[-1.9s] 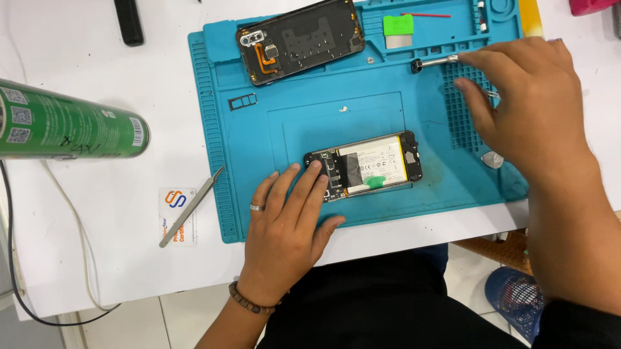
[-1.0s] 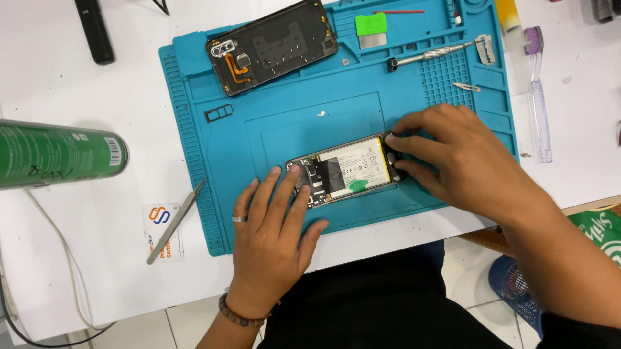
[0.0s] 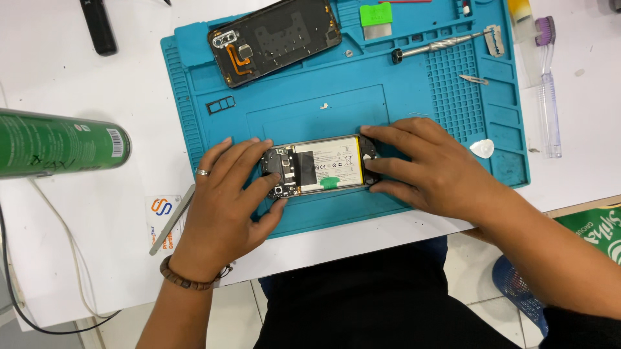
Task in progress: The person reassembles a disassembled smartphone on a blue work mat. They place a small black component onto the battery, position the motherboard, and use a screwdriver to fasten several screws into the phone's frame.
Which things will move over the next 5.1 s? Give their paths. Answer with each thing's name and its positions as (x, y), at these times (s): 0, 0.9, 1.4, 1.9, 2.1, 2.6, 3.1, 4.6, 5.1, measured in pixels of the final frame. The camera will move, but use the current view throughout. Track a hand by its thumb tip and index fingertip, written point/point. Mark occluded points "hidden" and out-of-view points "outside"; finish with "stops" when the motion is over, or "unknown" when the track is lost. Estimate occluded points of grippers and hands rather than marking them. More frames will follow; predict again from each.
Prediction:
black phone back cover: (275, 41) (275, 41) (271, 38) (284, 51) (279, 62) (274, 73) (278, 69) (308, 89) (308, 89)
silver precision screwdriver with black cap: (436, 46) (436, 46) (431, 54) (465, 20) (395, 65) (361, 83) (338, 105) (441, 30) (454, 22)
tiny silver metal bracket: (324, 106) (324, 106) (324, 106) (324, 106) (324, 106) (328, 108) (329, 107) (395, 78) (395, 78)
left hand: (284, 194)/(277, 180) (295, 201)/(281, 176) (262, 88)/(236, 16) (275, 96)/(258, 29) (270, 107)/(251, 41) (264, 116)/(246, 54) (267, 113)/(248, 53) (318, 106)/(317, 88) (328, 84)/(337, 100)
right hand: (371, 189)/(369, 163) (385, 191)/(376, 154) (442, 43)/(432, 51) (462, 25)/(473, 16) (389, 74)/(398, 56) (357, 90)/(368, 67) (354, 109)/(346, 103) (428, 29)/(421, 32) (452, 18)/(439, 25)

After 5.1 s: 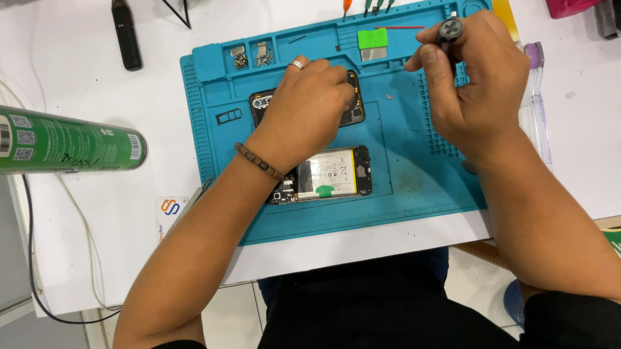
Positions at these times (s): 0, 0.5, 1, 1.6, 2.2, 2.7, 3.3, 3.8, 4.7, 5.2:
silver precision screwdriver with black cap: (437, 47) (427, 72) (407, 99) (402, 110) (433, 78) (400, 113) (393, 123) hidden hidden hidden
left hand: (328, 100)/(336, 114) (325, 127)/(317, 106) (320, 129)/(303, 105) (322, 127)/(303, 109) (344, 152)/(339, 149) (362, 194)/(359, 172) (346, 178)/(359, 173) (347, 177)/(359, 172) (363, 182)/(368, 168) (353, 180)/(363, 170)
right hand: (431, 43)/(420, 49) (437, 51)/(454, 30) (397, 102)/(446, 81) (383, 128)/(434, 103) (415, 82)/(460, 56) (384, 122)/(392, 98) (380, 131)/(382, 117) (357, 141)/(379, 135) (371, 139)/(380, 134) (361, 140)/(388, 144)

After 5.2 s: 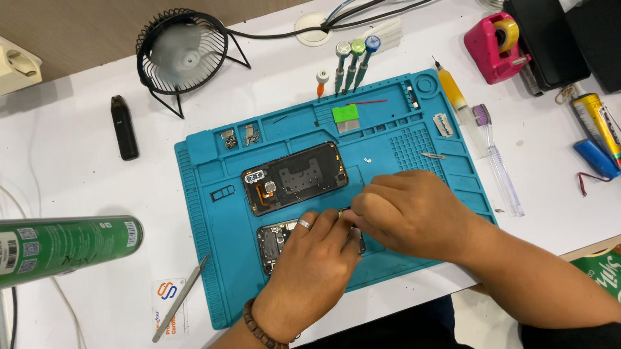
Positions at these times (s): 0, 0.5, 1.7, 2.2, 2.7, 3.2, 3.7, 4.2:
silver precision screwdriver with black cap: hidden hidden (367, 201) (410, 182) (399, 200) (404, 197) (398, 239) (379, 247)
left hand: (345, 244)/(352, 234) (352, 245)/(353, 234) (307, 178)/(308, 188) (318, 210)/(307, 200) (317, 211)/(306, 190) (340, 220)/(327, 195) (358, 251)/(351, 213) (357, 252)/(350, 214)
right hand: (347, 211)/(371, 213) (358, 209)/(362, 209) (355, 208)/(362, 198) (393, 187)/(438, 166) (385, 211)/(435, 189) (383, 208)/(430, 187) (386, 248)/(401, 233) (373, 254)/(388, 244)

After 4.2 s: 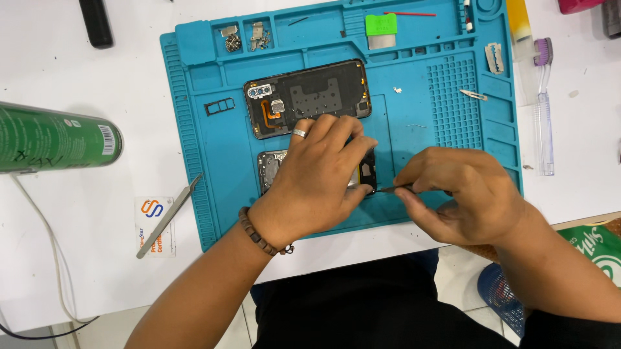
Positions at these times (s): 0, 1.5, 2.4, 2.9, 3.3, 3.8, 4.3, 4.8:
silver precision screwdriver with black cap: (408, 188) (393, 204) (396, 202) (396, 205) (397, 204) (410, 195) (458, 80) (453, 88)
left hand: (370, 192)/(371, 149) (370, 192)/(370, 148) (370, 193)/(369, 150) (369, 193)/(371, 148) (370, 194)/(372, 149) (369, 196)/(369, 150) (353, 193)/(369, 140) (360, 191)/(370, 135)
right hand: (397, 195)/(421, 185) (396, 209)/(413, 218) (380, 223)/(415, 209) (377, 203)/(420, 218) (378, 210)/(421, 215) (390, 204)/(417, 201) (430, 72)/(494, 44) (420, 83)/(469, 54)

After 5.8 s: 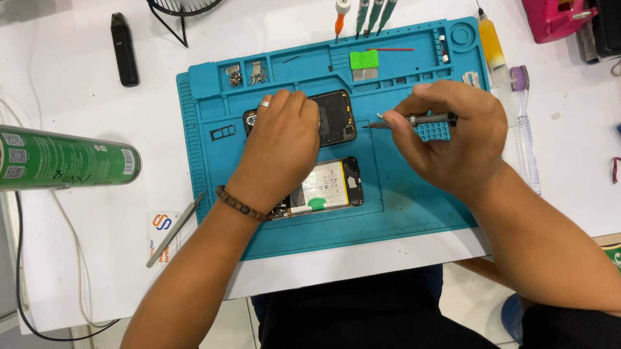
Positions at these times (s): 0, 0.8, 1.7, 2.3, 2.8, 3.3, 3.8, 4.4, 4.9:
silver precision screwdriver with black cap: (412, 120) (410, 135) (394, 152) (394, 146) (363, 164) (357, 168) (352, 172) stops
left hand: (308, 119)/(309, 128) (318, 151)/(313, 124) (319, 147)/(306, 127) (345, 180)/(330, 145) (352, 198)/(338, 158) (352, 194)/(338, 160) (299, 139)/(303, 130) (313, 134)/(307, 139) (306, 130)/(305, 134)
right hand: (387, 114)/(419, 93) (398, 143)/(444, 119) (384, 166)/(418, 160) (377, 154)/(395, 134) (354, 169)/(365, 160) (339, 182)/(366, 170) (348, 179)/(359, 167) (337, 184)/(366, 170) (344, 169)/(363, 173)

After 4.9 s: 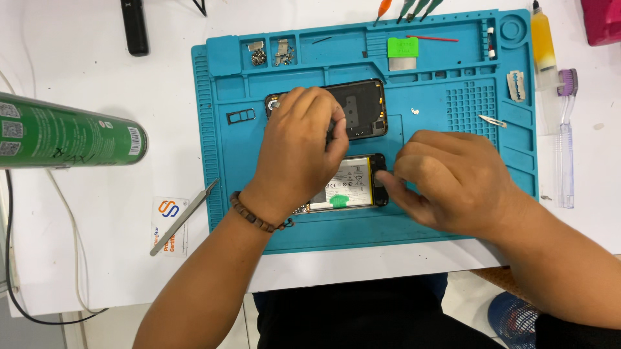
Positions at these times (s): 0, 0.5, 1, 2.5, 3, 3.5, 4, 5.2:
silver precision screwdriver with black cap: (391, 174) (390, 172) (467, 130) (417, 145) (409, 148) (404, 152) (403, 152) hidden
left hand: (338, 121)/(337, 126) (361, 144)/(358, 116) (363, 144)/(353, 120) (380, 187)/(370, 147) (379, 186)/(366, 155) (379, 185)/(363, 163) (377, 187)/(367, 159) (343, 136)/(347, 120)
right hand: (381, 169)/(406, 175) (383, 181)/(399, 167) (450, 134)/(517, 120) (399, 144)/(423, 131) (393, 145)/(416, 134) (385, 151)/(406, 144) (378, 162)/(414, 140) (389, 155)/(408, 152)

